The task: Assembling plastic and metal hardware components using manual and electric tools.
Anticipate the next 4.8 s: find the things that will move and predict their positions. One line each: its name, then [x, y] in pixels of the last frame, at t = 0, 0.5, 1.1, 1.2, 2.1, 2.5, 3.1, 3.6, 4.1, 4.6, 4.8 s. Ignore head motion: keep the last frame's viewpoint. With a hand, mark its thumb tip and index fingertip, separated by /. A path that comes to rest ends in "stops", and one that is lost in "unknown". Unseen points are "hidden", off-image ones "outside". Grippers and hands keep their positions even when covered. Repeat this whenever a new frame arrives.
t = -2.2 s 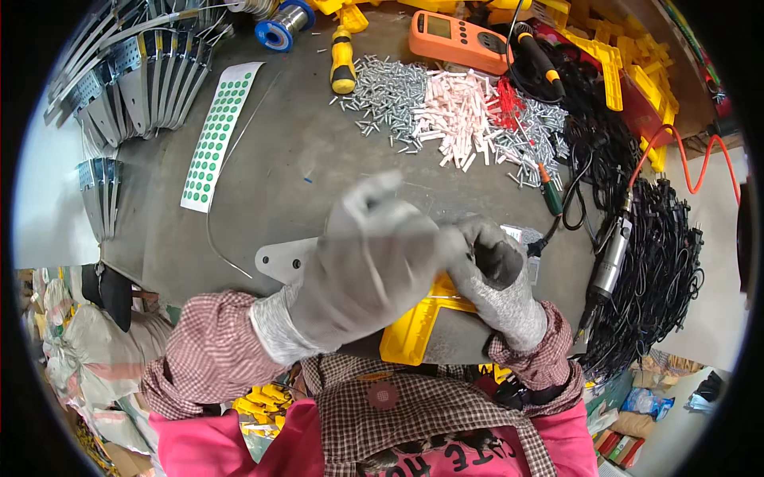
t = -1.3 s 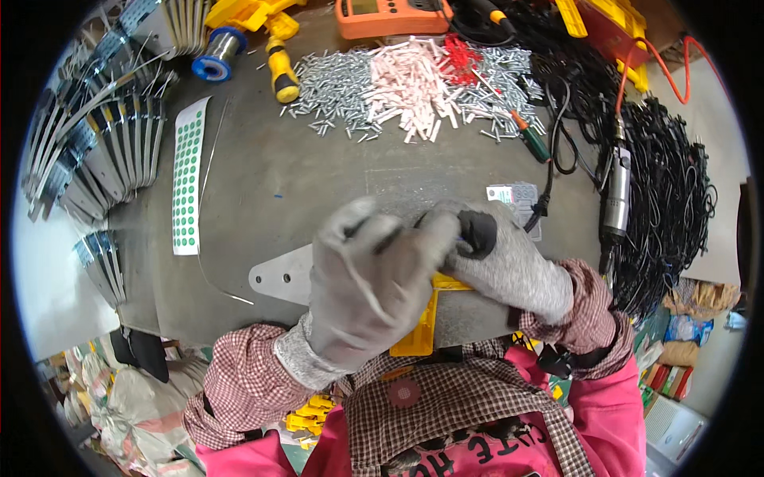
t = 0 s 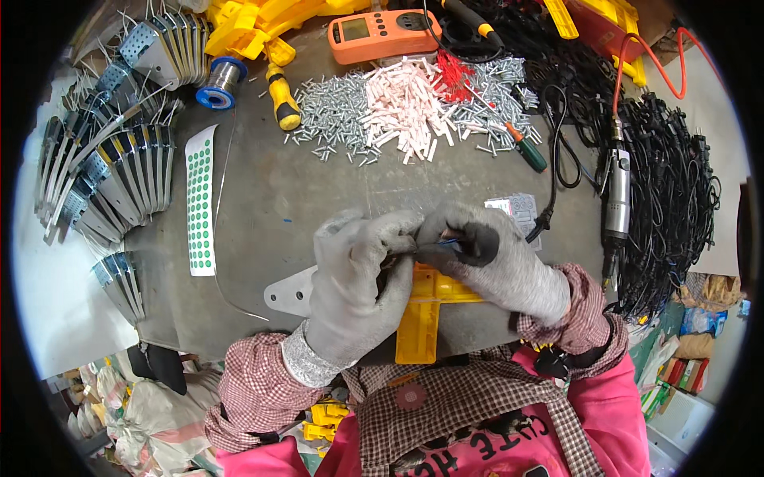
yellow tool housing with metal heating plate: [420, 290] [420, 281] [426, 273] [424, 273] [424, 286] stops
left hand: [385, 261]/[405, 223] [370, 311]/[396, 301] [413, 325]/[429, 309] [419, 318]/[432, 299] [415, 276]/[412, 258] [405, 288]/[404, 270] [402, 284]/[414, 262] [411, 272]/[426, 248] [403, 266]/[412, 232] [399, 263]/[411, 228] [411, 273]/[431, 247]
right hand: [427, 255]/[418, 237] [429, 247]/[423, 247] [447, 235]/[435, 225] [490, 239]/[469, 230] [442, 274]/[430, 251] [443, 284]/[432, 260] [440, 282]/[427, 253] [440, 282]/[430, 247] [441, 283]/[429, 247] [444, 277]/[430, 247] [439, 267]/[430, 242]

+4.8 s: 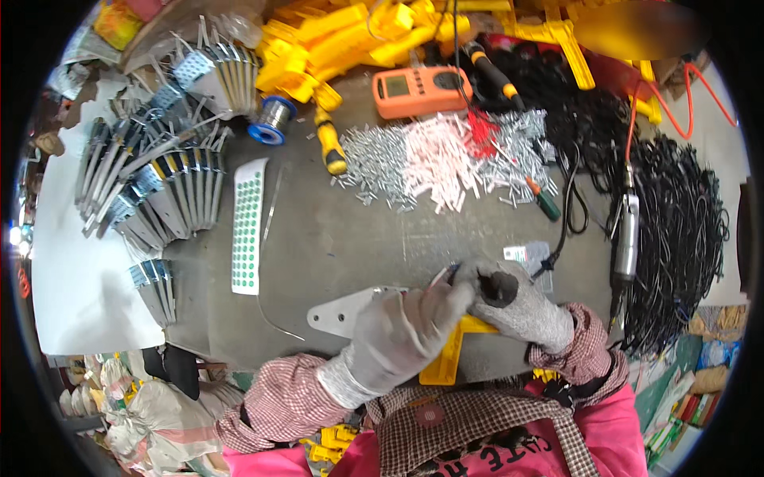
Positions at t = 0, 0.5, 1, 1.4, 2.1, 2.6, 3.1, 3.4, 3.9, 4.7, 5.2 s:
yellow tool housing with metal heating plate: [451, 340] [451, 340] [451, 340] [451, 340] [451, 340] [451, 340] [451, 340] [451, 340] [451, 340] [451, 340] [450, 313]
black power cord: [571, 209] [531, 286] [531, 286] [531, 286] [531, 286] [531, 286] [531, 286] [531, 286] [553, 256] [579, 217] [580, 215]
length of solder wire: [261, 250] [269, 247] [434, 273] [363, 231] [343, 257] [355, 253] [357, 257] [322, 254] [269, 248] stops
black and yellow soldering iron: [491, 72] [494, 72] [530, 176] [518, 179] [539, 172] [515, 195] [514, 194] [634, 123] [493, 76] [491, 70] [491, 70]
left hand: [434, 308]/[453, 286] [276, 320]/[281, 310] [402, 275]/[419, 268] [422, 276]/[433, 273] [396, 299]/[423, 287] [426, 306]/[453, 287] [435, 314]/[457, 284] [248, 293]/[255, 279] [489, 305]/[492, 287] [434, 313]/[444, 297] [428, 343]/[445, 335]
right hand: [459, 304]/[453, 281] [507, 103]/[491, 66] [556, 126]/[530, 140] [536, 133]/[514, 153] [558, 125]/[532, 134] [533, 148]/[511, 158] [529, 139]/[507, 156] [652, 116]/[634, 103] [519, 82]/[500, 48] [492, 304]/[483, 295] [476, 279]/[488, 284]

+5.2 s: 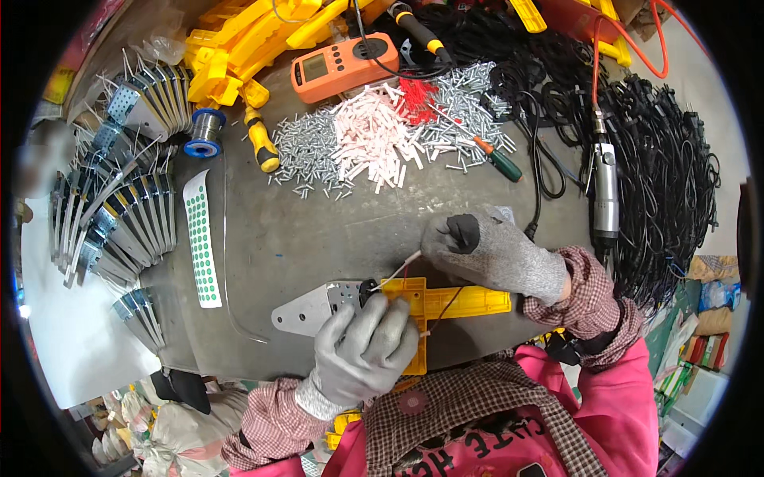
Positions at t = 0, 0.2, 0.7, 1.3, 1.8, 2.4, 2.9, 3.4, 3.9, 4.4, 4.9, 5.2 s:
yellow tool housing with metal heating plate: [408, 298] [411, 301] [417, 298] [404, 272] [407, 268] [400, 315] [400, 315] [409, 275] [396, 271] [407, 272] [392, 281] [402, 285]
black power cord: [541, 173] [543, 175] [546, 175] [545, 166] [545, 166] [545, 166] [545, 166] [539, 195] [535, 190] [539, 192] [537, 185] [537, 185]
green and orange screwdriver: [495, 157] [495, 157] [495, 157] [506, 217] [465, 261] [466, 168] [462, 104] [494, 115] stops
left hand: [392, 332]/[405, 322] [391, 325]/[399, 319] [396, 312]/[413, 304] [409, 325]/[407, 300] [423, 324]/[411, 293] [522, 275]/[520, 119] [376, 292]/[369, 214] [401, 290]/[404, 271] [405, 308]/[409, 291] [430, 334]/[417, 295] [416, 338]/[411, 302] [412, 338]/[415, 309]
right hand: [432, 258]/[447, 261] [423, 257]/[435, 243] [421, 251]/[435, 231] [510, 215]/[505, 198] [429, 287]/[423, 264] [390, 278]/[375, 249] [450, 181]/[440, 146] [516, 261]/[502, 236] [514, 263]/[494, 248] [446, 279]/[405, 250] outside outside

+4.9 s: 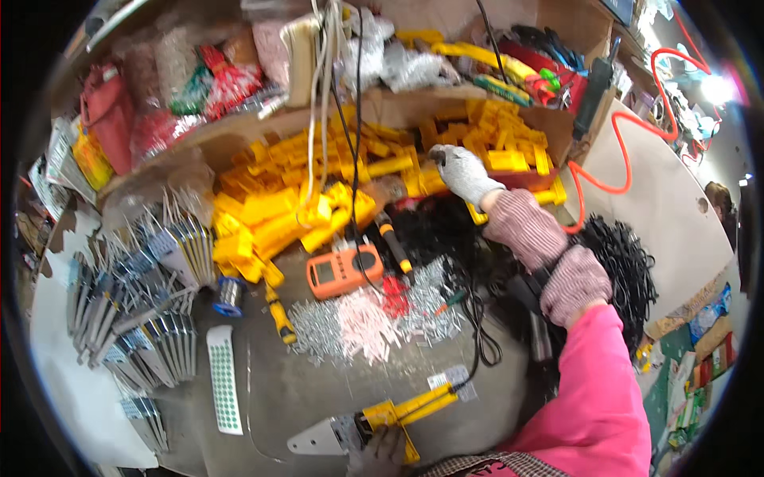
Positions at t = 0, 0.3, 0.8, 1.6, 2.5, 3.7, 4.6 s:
yellow plastic housing cover: [427, 179] [446, 182] [469, 296] [422, 432] [394, 433] stops
left hand: [406, 459]/[400, 433] [402, 460]/[403, 438] [418, 464]/[399, 431] [431, 461]/[408, 428] [325, 354]/[302, 341] [387, 474]/[393, 469] [304, 339]/[303, 329]
right hand: [439, 165]/[434, 159] [422, 163]/[427, 147] [503, 304]/[486, 273] [432, 405]/[429, 385] [336, 337]/[331, 330] [432, 453]/[414, 450] [360, 325]/[347, 313]

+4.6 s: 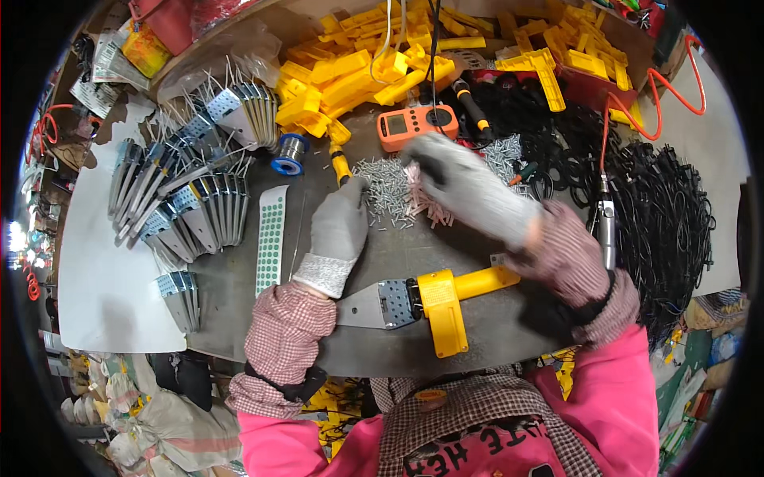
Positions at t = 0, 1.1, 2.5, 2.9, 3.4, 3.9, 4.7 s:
yellow tool housing with metal heating plate: [426, 296] [435, 303] [435, 293] [440, 305] [424, 292] stops
yellow plastic housing cover: [444, 304] [459, 333] [457, 304] [459, 334] [452, 337] stops
silver pneumatic screwdriver: [606, 236] [606, 236] [607, 236] [645, 247] [610, 276] [617, 287] [601, 260]
left hand: [360, 199]/[360, 188] [492, 298]/[504, 269] [428, 299]/[441, 274] [497, 297]/[502, 266] [505, 293]/[506, 266] [504, 291]/[509, 265] [503, 296]/[500, 268]
right hand: [426, 179]/[412, 164] [507, 297]/[509, 283] [590, 262]/[618, 228] [660, 245]/[648, 191] [607, 298]/[590, 241] [585, 321]/[581, 270] [588, 289]/[570, 242]

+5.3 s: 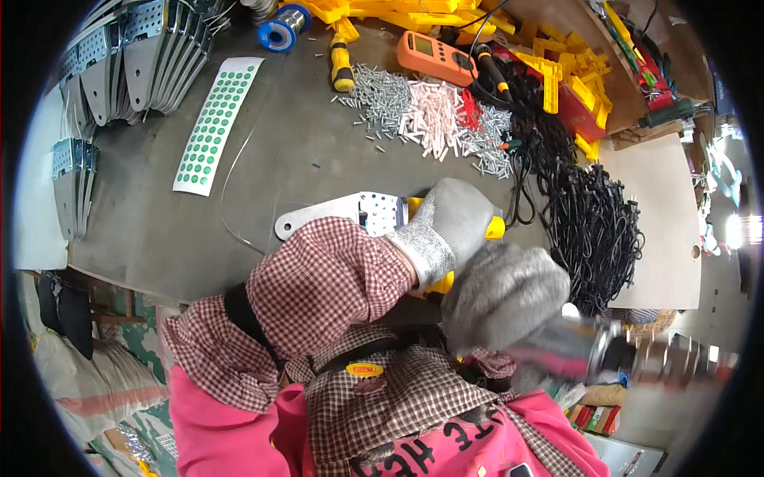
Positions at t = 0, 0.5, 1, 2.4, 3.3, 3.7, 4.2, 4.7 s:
yellow tool housing with metal heating plate: [408, 215] [389, 222] [424, 228] [399, 307] [379, 268] [412, 259] [412, 259] [413, 251]
black power cord: [521, 203] [521, 203] [521, 203] [389, 145] [313, 157] [256, 170] stops
yellow plastic housing cover: [442, 277] [418, 287] [446, 220] [489, 300] [457, 234] [516, 242] [516, 242] [455, 239]
silver pneumatic screwdriver: [561, 343] [565, 314] [561, 215] [598, 213] stops
left hand: [469, 233]/[459, 225] [475, 238]/[466, 216] [431, 239]/[437, 200] [439, 246]/[411, 224] [324, 152]/[334, 181] [444, 202]/[435, 201] [435, 162]/[442, 153] [441, 194]/[448, 192]
right hand: [552, 395]/[528, 349] [605, 324]/[568, 291] [529, 164]/[506, 121] [463, 139]/[450, 111] [478, 130]/[457, 108] [506, 172]/[506, 156] [480, 171]/[484, 156] [437, 286]/[437, 262]

